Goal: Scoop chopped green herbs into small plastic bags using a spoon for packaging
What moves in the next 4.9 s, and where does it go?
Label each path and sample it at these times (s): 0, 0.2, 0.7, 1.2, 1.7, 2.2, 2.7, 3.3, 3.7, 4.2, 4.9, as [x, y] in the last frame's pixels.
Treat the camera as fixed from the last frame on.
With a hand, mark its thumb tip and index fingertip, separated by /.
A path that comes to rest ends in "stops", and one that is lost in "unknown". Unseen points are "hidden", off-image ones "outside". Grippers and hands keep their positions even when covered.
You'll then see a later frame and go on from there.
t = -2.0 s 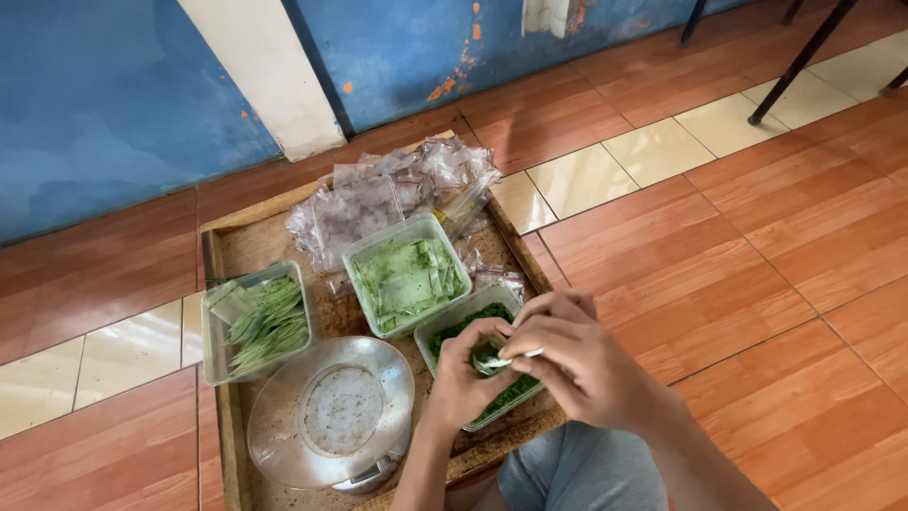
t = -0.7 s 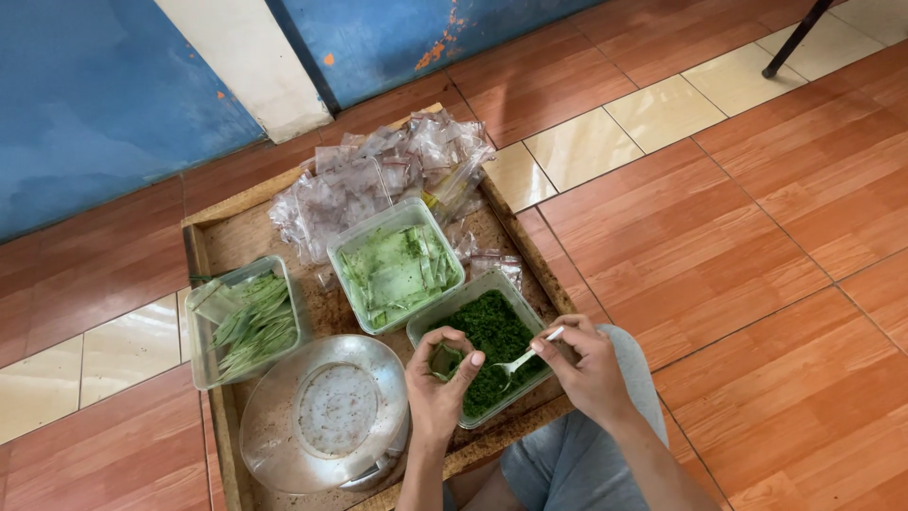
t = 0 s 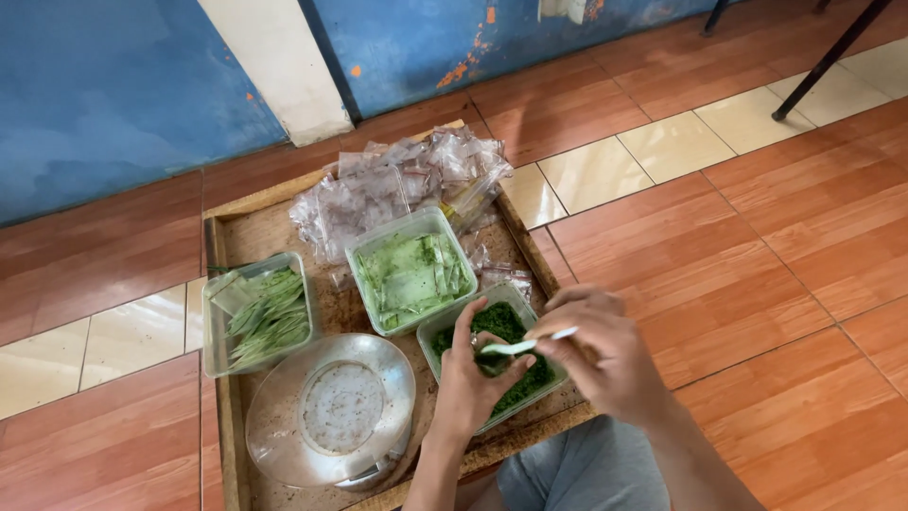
white plastic spoon: [522, 346] [524, 370] [539, 356] [576, 308] [554, 330] [546, 371] stops
small clear plastic bag: [491, 356] [496, 360] [502, 371] [490, 375] [445, 383] [353, 379] [376, 428] [370, 432] [370, 432] [370, 432] [367, 422]
left hand: [530, 367]/[488, 300] [548, 378]/[517, 300] [552, 394]/[553, 318] [528, 393]/[532, 334] [421, 371]/[436, 304] [394, 373]/[377, 334] [398, 432]/[379, 387] [473, 362]/[552, 362] [540, 411]/[544, 373] [552, 412]/[544, 380] outside/[555, 484]
right hand: [539, 344]/[532, 341] [521, 376]/[512, 384] [543, 352]/[533, 354] [603, 300]/[586, 294] [581, 324]/[575, 321] [581, 354]/[585, 331] [593, 357]/[596, 336] [495, 357]/[489, 297] [539, 307]/[519, 248] [432, 401]/[421, 373] [385, 401]/[384, 407]

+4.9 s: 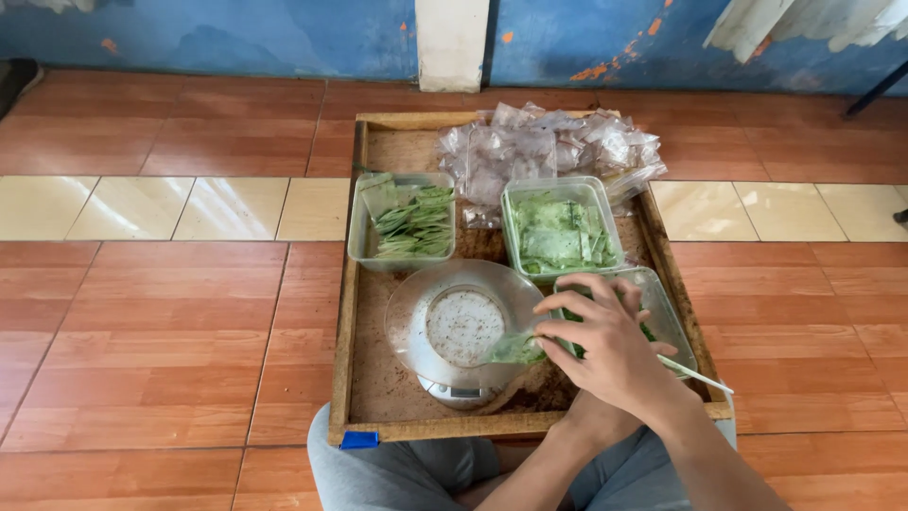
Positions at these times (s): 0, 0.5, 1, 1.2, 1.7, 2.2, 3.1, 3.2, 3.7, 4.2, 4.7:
small clear plastic bag: [519, 348] [674, 323] [691, 338] [676, 326] [706, 317] [678, 317] [379, 179] [372, 188] [378, 200] stops
small clear plastic bag: hidden hidden hidden hidden hidden hidden hidden hidden hidden [544, 245] [562, 230]
left hand: [677, 499]/[681, 465] [667, 380]/[656, 370] [678, 368]/[658, 340] [682, 357]/[673, 340] [718, 343]/[712, 319] [680, 339]/[667, 306] [373, 175]/[369, 152] [362, 193]/[363, 165] [403, 233]/[392, 186] [629, 390]/[628, 351] [647, 395]/[642, 366]
right hand: [539, 335]/[537, 340] [699, 315]/[704, 313] [740, 307]/[734, 312] [776, 292]/[734, 285] [737, 326]/[722, 327] [714, 317]/[711, 321] [710, 352]/[697, 325] [711, 353]/[700, 325] [648, 327]/[642, 304] [562, 260]/[573, 226] [580, 237]/[582, 226]

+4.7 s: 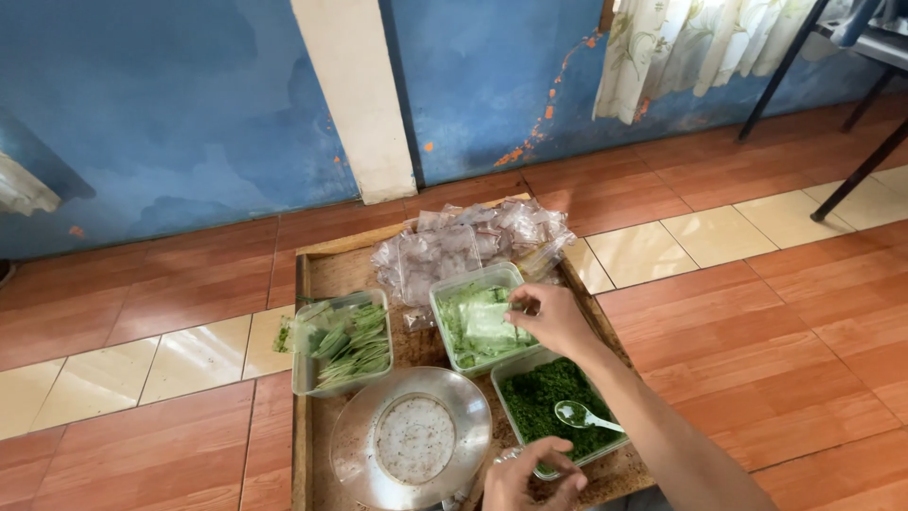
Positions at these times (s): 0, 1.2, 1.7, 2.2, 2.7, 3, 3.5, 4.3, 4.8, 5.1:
white plastic spoon: [597, 420] [597, 420] [597, 420] [597, 420] [597, 420] [598, 435] [579, 425] [587, 423] [595, 418] [629, 408]
small clear plastic bag: [490, 318] [602, 408] [600, 419] [594, 421] [529, 436] [513, 432] [503, 448] [491, 467] [513, 459] [545, 443]
left hand: [584, 473]/[573, 442] [606, 424]/[589, 378] [591, 437]/[593, 401] [614, 457]/[574, 383] [561, 427]/[556, 424] [546, 418]/[545, 417] [538, 432]/[530, 429] [528, 452]/[516, 453] [552, 452]/[534, 442] [573, 443]/[556, 424]
right hand: [507, 321]/[507, 310] [595, 404]/[598, 380] [601, 428]/[604, 433] [626, 432]/[617, 426] [647, 429]/[658, 394] [620, 428]/[624, 409] [615, 443]/[619, 428] [615, 413]/[606, 409] [634, 405]/[625, 407] [683, 393]/[672, 395]

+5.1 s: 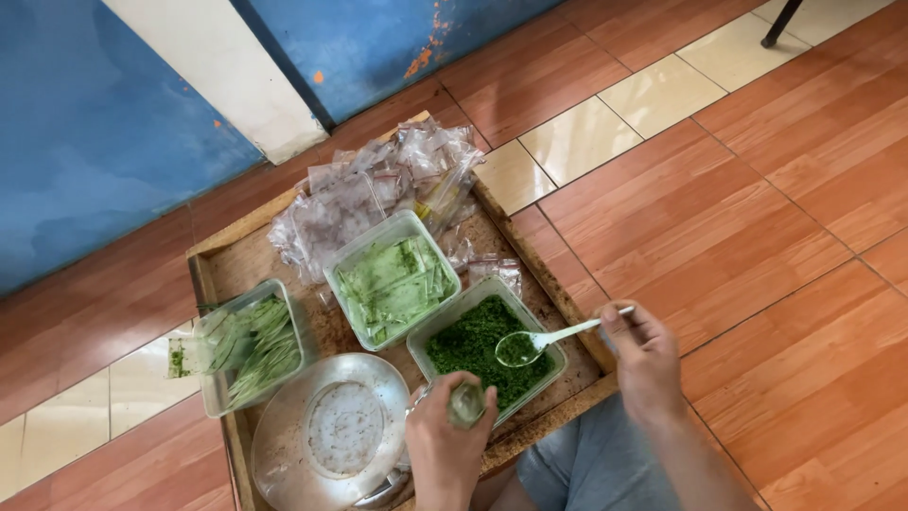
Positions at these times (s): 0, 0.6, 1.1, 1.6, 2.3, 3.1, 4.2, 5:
white plastic spoon: [560, 334] [531, 376] [533, 381] [522, 385] [532, 414] [522, 437] [568, 325] [509, 372]
small clear plastic bag: [467, 403] [508, 376] [509, 393] [500, 405] [522, 437] [509, 443] [479, 400] [415, 431]
left hand: [495, 396]/[474, 382] [544, 380]/[525, 353] [543, 388]/[528, 373] [539, 394]/[521, 379] [566, 454]/[544, 364] [516, 428]/[521, 363] [512, 394]/[499, 378] [449, 422]/[434, 407]
right hand: [605, 312]/[595, 316] [546, 384]/[546, 391] [550, 370]/[550, 385] [544, 356]/[542, 373] [540, 387]/[541, 399] [547, 411]/[548, 424] [620, 318]/[607, 319] [535, 340]/[530, 351]

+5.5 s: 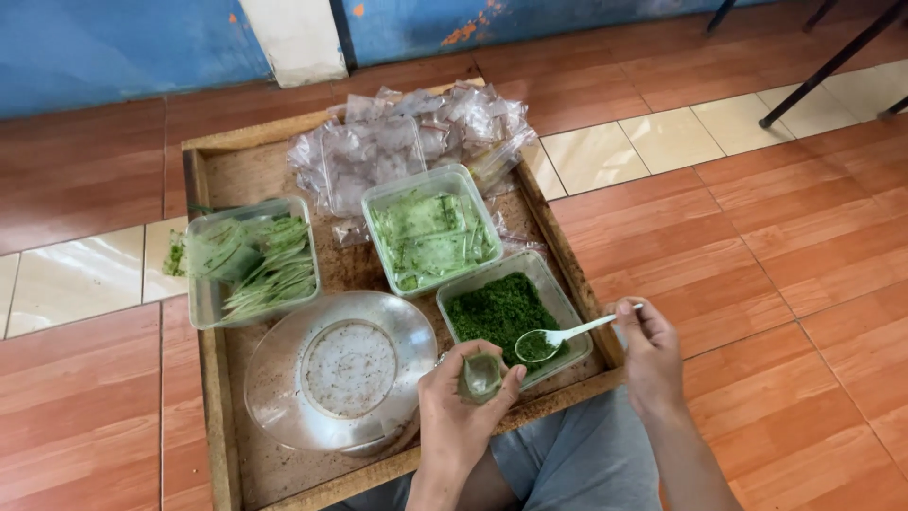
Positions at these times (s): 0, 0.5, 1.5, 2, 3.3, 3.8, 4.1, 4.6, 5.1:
white plastic spoon: [575, 331] [635, 333] [660, 296] [568, 319] [610, 336] [630, 331] [646, 285] [572, 313] [574, 313]
small clear plastic bag: [481, 376] [556, 359] [535, 355] [482, 346] [549, 349] [551, 352] [516, 343] [489, 333] [481, 334]
left hand: [521, 373]/[504, 356] [584, 370]/[565, 330] [567, 358]/[555, 321] [519, 340]/[497, 312] [578, 355]/[561, 295] [582, 355]/[566, 302] [548, 343]/[523, 297] [526, 324]/[493, 281] [518, 324]/[485, 283]
right hand: [625, 304]/[614, 310] [680, 321]/[657, 322] [728, 288]/[698, 286] [594, 299]/[584, 306] [631, 337]/[619, 344] [655, 324]/[649, 338] [700, 277]/[673, 281] [601, 292]/[589, 300] [587, 313]/[582, 321]

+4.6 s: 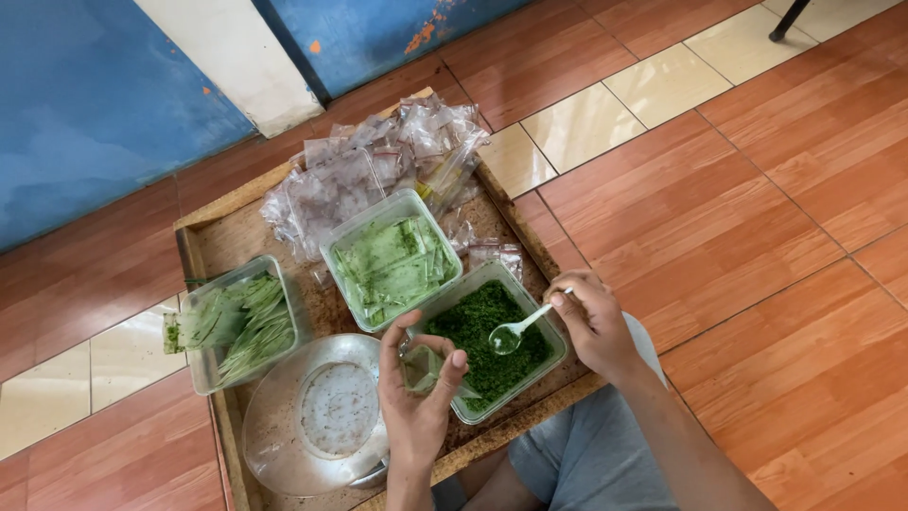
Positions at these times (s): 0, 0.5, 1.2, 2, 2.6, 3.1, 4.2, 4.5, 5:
white plastic spoon: [529, 321] [515, 329] [485, 339] [500, 333] [511, 326] [510, 350] [544, 326] [525, 360] [526, 361]
small clear plastic bag: [423, 369] [415, 372] [413, 389] [417, 387] [429, 384] [405, 397] [506, 352] [509, 357] [500, 357]
left hand: [458, 353]/[422, 315] [451, 355]/[415, 318] [449, 374]/[411, 332] [454, 372]/[416, 331] [465, 368]/[428, 328] [443, 380]/[406, 342] [535, 353]/[486, 289] [547, 364]/[516, 291] [536, 366]/[506, 293]
right hand: [554, 295]/[546, 303] [527, 327]/[527, 335] [492, 335]/[494, 339] [517, 320]/[514, 326] [529, 314]/[523, 323] [533, 336]/[526, 338] [575, 302]/[558, 306] [528, 363]/[534, 371] [520, 366]/[523, 375]

